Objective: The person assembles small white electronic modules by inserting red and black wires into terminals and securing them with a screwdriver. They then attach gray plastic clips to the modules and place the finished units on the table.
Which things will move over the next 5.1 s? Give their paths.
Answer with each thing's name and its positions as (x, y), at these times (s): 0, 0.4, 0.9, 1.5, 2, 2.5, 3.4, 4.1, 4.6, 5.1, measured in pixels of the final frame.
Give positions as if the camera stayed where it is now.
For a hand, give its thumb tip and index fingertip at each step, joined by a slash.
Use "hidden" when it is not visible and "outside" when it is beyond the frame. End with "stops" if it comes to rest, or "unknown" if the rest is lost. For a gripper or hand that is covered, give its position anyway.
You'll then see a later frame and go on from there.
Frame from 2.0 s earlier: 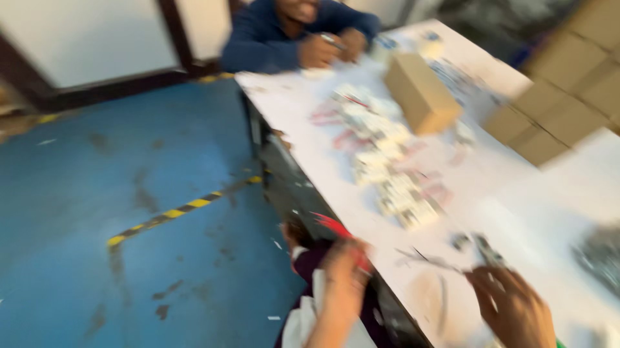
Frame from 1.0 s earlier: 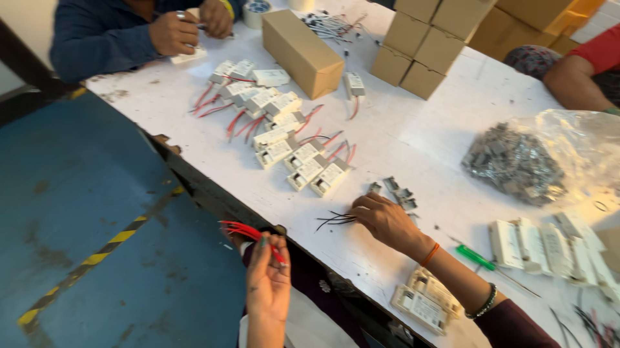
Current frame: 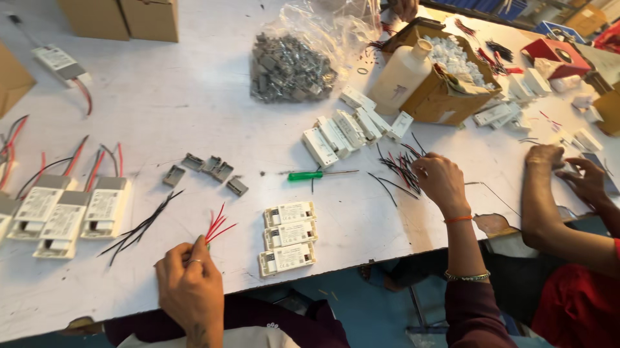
bunch of black wires: (141, 228) (141, 228) (141, 228) (141, 228) (141, 228) (141, 228) (141, 228) (141, 228) (141, 228) (165, 204)
single red wire: hidden hidden hidden hidden (404, 154) (441, 131) (451, 123) (191, 245) (190, 244) hidden
left hand: (203, 248)/(201, 240) (209, 266)/(201, 249) (206, 264)/(198, 249) (206, 259)/(198, 246) (205, 258)/(197, 246) (202, 258)/(195, 245) (208, 251)/(199, 240) (172, 260)/(158, 246) (188, 252)/(177, 237) (161, 200)/(158, 200)
right hand: (415, 168)/(411, 168) (404, 180)/(406, 178) (406, 167)/(405, 166) (394, 169)/(391, 163) (402, 156)/(398, 154) (435, 127)/(435, 128) (449, 108)/(454, 119) (219, 228)/(192, 236) (209, 245)/(190, 241) (249, 223)/(235, 214)

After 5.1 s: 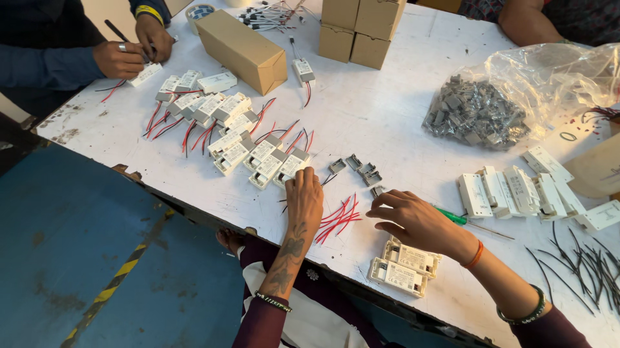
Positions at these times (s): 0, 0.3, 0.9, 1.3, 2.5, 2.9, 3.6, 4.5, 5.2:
bunch of black wires: (322, 183) (320, 178) (318, 173) (314, 183) (248, 210) (277, 239) (345, 237) (359, 254) (359, 250)
green-handled screwdriver: (459, 220) (459, 220) (459, 220) (459, 220) (459, 220) (459, 220) (459, 220) (461, 215) (495, 202)
white electronic module: (398, 277) (398, 277) (398, 277) (398, 277) (398, 277) (390, 281) (430, 287) stops
white electronic module: (412, 258) (412, 258) (412, 258) (412, 258) (412, 258) (398, 261) (436, 267) stops
white electronic module: (411, 242) (411, 242) (411, 242) hidden hidden (402, 240) (440, 246) stops
left hand: (320, 179)/(318, 178) (319, 180)/(316, 175) (319, 170)/(327, 171) (320, 173)/(329, 175) (238, 190)/(245, 183) (268, 229)/(275, 213) (350, 237)/(354, 240) (371, 252)/(372, 254) (370, 249)/(369, 248)
right hand: (375, 228)/(366, 215) (348, 181)/(342, 168) (324, 158)/(319, 148) (320, 160)/(311, 153) (386, 226)/(383, 204) (376, 289)/(398, 234) (458, 236)/(458, 220) (448, 218)/(449, 205) (480, 197)/(486, 192)

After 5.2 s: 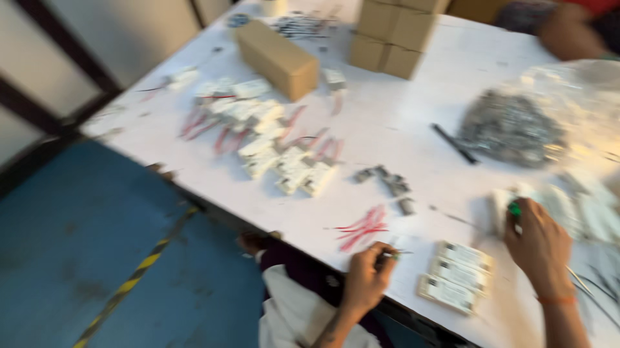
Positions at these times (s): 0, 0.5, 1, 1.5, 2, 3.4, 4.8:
bunch of black wires: (384, 257) (375, 260) (374, 262) (375, 261) (377, 261) (408, 296) (423, 314)
green-handled screwdriver: (523, 218) (560, 227) (518, 237) (535, 238) (502, 236) (604, 321) (522, 309)
white electronic module: (504, 208) (504, 208) (497, 208) (491, 220) (460, 225) (459, 242) (459, 242)
left hand: (394, 256)/(393, 255) (387, 260)/(388, 264) (387, 262)/(388, 264) (388, 261)/(388, 264) (391, 260)/(390, 263) (417, 298)/(420, 294) (430, 313)/(433, 306)
right hand: (507, 212)/(513, 207) (525, 214)/(544, 214) (486, 226)/(504, 215) (498, 229)/(498, 223) (466, 241)/(474, 225) outside (579, 319)/(534, 339)

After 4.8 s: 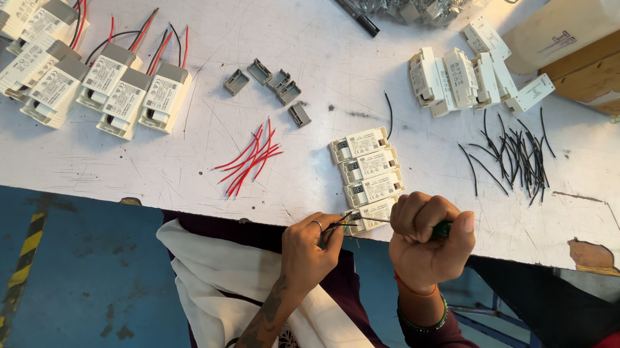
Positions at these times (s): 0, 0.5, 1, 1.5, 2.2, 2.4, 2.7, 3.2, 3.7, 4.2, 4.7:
bunch of black wires: (331, 230) (332, 229) (338, 229) (332, 231) (336, 199) (338, 198) (336, 195) (306, 192) (338, 194) (342, 195) (350, 194)
green-handled screwdriver: (417, 225) (419, 227) (422, 226) (422, 228) (433, 201) (423, 197) (413, 191) (378, 221) (447, 190) (411, 188) (405, 186)
left hand: (338, 227)/(340, 219) (339, 227)/(340, 218) (338, 227)/(345, 216) (335, 231)/(341, 216) (342, 201)/(346, 191) (341, 198)/(348, 189) (343, 194)/(350, 182) (320, 198)/(330, 200) (346, 194)/(346, 191) (346, 199)/(346, 195) (352, 197)/(350, 193)
right hand: (468, 216)/(427, 240) (484, 223)/(439, 245) (490, 219)/(448, 242) (486, 222)/(446, 244) (500, 184)/(460, 214) (485, 176)/(451, 213) (472, 169)/(444, 203) (337, 199)/(340, 189) (536, 182)/(460, 202) (462, 157)/(441, 196) (453, 158)/(438, 196)

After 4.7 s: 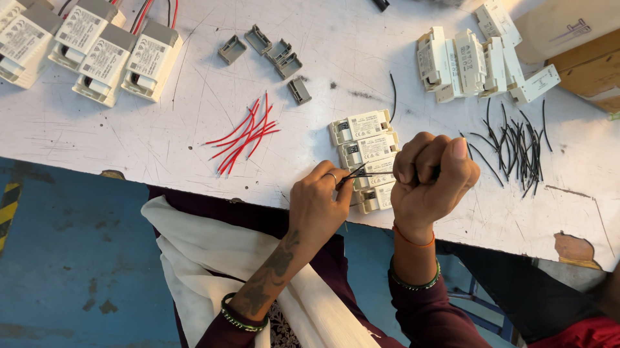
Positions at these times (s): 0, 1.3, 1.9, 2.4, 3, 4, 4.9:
bunch of black wires: (347, 178) (302, 151) (326, 149) (322, 152) (331, 154) (347, 154) (314, 130)
green-handled screwdriver: (407, 172) (405, 175) (407, 148) (405, 143) (406, 145) (400, 139) (401, 119)
left hand: (349, 181)/(347, 177) (294, 156)/(291, 153) (334, 157)/(326, 139) (333, 153)/(329, 151) (339, 156)/(336, 152) (344, 155)/(346, 152) (325, 129)/(322, 127)
right hand: (460, 145)/(439, 184) (447, 140)/(429, 178) (463, 110)/(432, 152) (455, 104)/(426, 145) (459, 108)/(430, 146) (459, 102)/(433, 146) (458, 78)/(426, 123)

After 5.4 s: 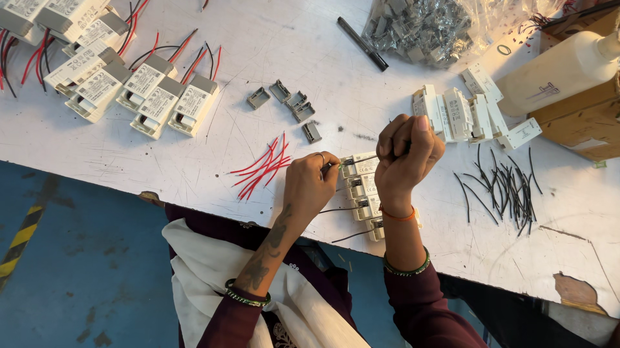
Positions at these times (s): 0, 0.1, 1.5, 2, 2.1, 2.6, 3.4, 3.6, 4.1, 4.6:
bunch of red wires: (263, 167) (263, 167) (275, 157) (275, 157) (275, 158) (278, 158) (283, 142) (297, 143) (305, 164) (322, 176)
green-handled screwdriver: (387, 153) (387, 153) (383, 163) (395, 169) (399, 169) (407, 172) (357, 137) (352, 140) (353, 174) (367, 189)
left hand: (336, 165)/(337, 165) (338, 165)/(338, 166) (280, 163)/(280, 153) (280, 166)/(276, 164) (277, 163)/(275, 163) (286, 171)/(277, 160) (278, 141)/(279, 143) (286, 150)/(295, 143) (297, 169)/(307, 163) (315, 181)/(321, 171)
right hand: (426, 120)/(406, 155) (422, 118)/(404, 155) (413, 128)/(398, 160) (426, 141)/(407, 173) (433, 144)/(410, 174) (445, 149)/(420, 181) (319, 124)/(325, 95) (315, 125)/(313, 115) (317, 163)/(315, 154) (334, 178)/(335, 169)

